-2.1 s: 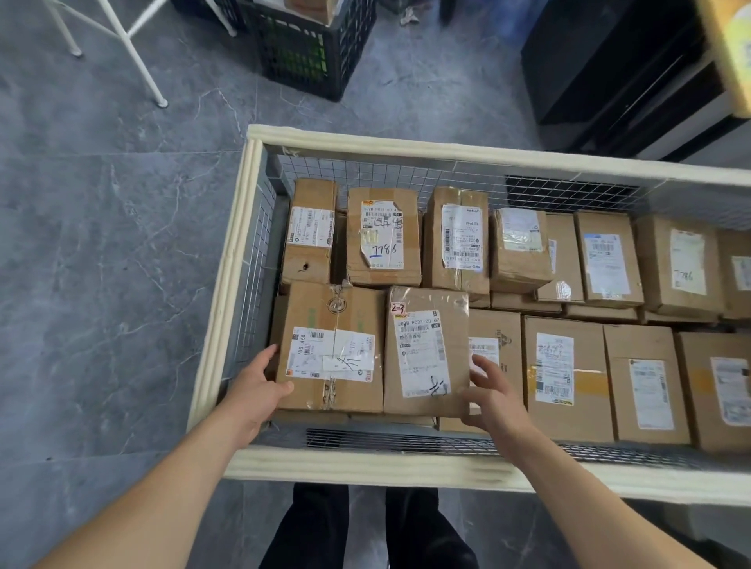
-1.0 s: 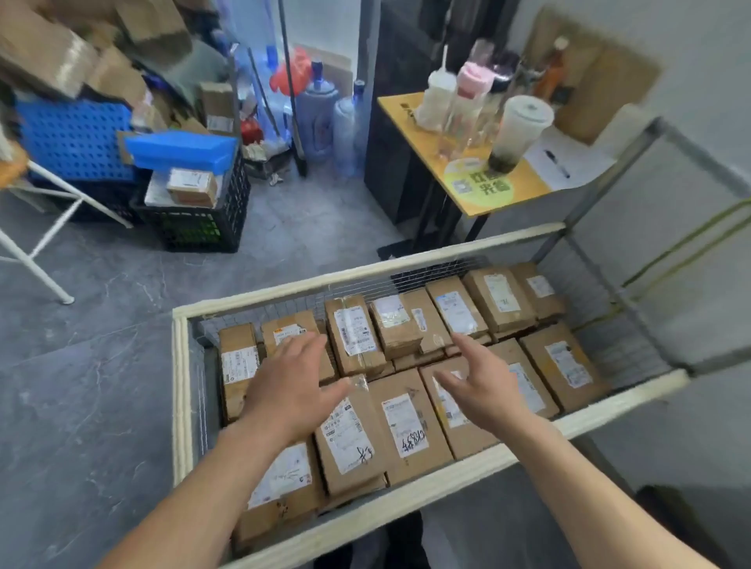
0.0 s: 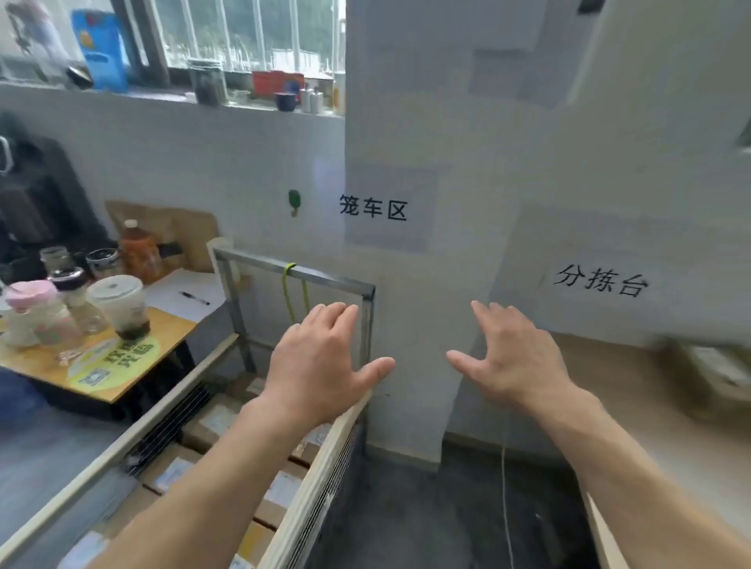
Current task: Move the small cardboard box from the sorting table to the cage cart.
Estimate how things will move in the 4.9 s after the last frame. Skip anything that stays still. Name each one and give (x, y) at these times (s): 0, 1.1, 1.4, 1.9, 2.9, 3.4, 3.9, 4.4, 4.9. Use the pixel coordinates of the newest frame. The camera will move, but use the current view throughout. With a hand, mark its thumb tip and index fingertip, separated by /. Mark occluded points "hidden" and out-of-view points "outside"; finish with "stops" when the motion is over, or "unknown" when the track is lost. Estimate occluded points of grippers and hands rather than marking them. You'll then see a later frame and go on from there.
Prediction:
wide cardboard box with tilted 7786 label: (710, 381) (710, 381) (710, 381) (710, 381) (710, 381) (716, 386) (700, 387) (697, 391) (705, 355)
left hand: (391, 354)/(354, 301) (645, 288)/(627, 258) (684, 299)/(672, 270) outside/(741, 295) outside/(732, 350) (723, 377)/(693, 357) (702, 370)/(688, 352) (690, 376)/(685, 352) (696, 343)/(681, 326)
right hand: (446, 349)/(475, 298) (684, 307)/(731, 289) (719, 322)/outside outside outside outside outside outside outside

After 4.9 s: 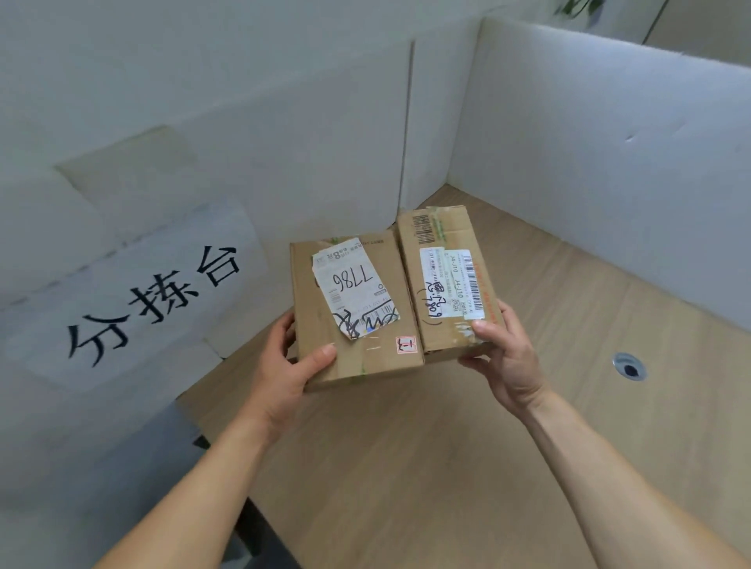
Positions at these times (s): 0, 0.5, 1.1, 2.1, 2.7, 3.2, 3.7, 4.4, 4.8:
wide cardboard box with tilted 7786 label: (356, 307) (231, 320) outside hidden hidden hidden hidden hidden hidden
narrow cardboard box with barcode label: (448, 279) (439, 240) (321, 385) hidden hidden hidden hidden hidden hidden
left hand: (336, 354)/(306, 309) (187, 427)/(143, 340) unknown
right hand: (471, 329)/(471, 302) (477, 305)/(475, 256) (382, 520)/(408, 385) unknown

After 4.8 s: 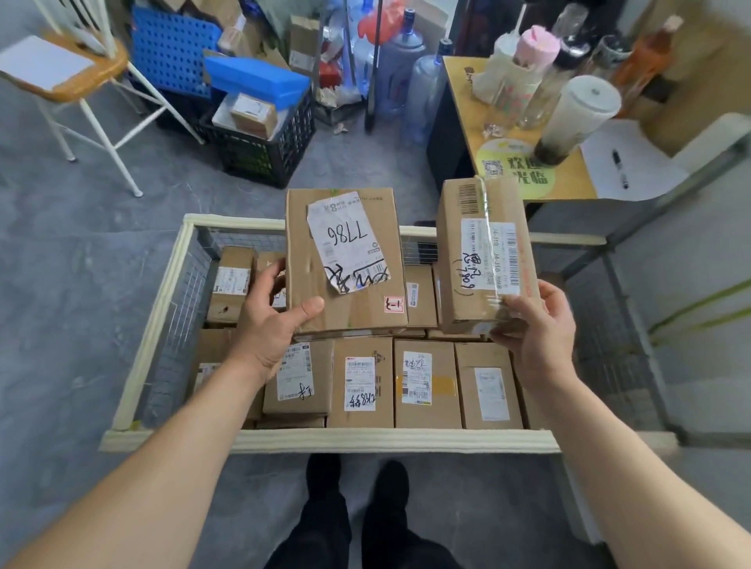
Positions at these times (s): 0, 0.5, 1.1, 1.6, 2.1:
wide cardboard box with tilted 7786 label: (345, 259) (365, 275) (386, 347) (383, 358) (382, 360)
narrow cardboard box with barcode label: (487, 253) (488, 280) (471, 341) (447, 360) (442, 360)
left hand: (325, 300)/(296, 259) (345, 308)/(313, 270) (376, 375)/(345, 345) (373, 382)/(345, 355) (372, 383)/(345, 358)
right hand: (505, 297)/(520, 283) (504, 317)/(519, 307) (493, 365)/(499, 356) (467, 381)/(471, 373) (457, 382)/(464, 375)

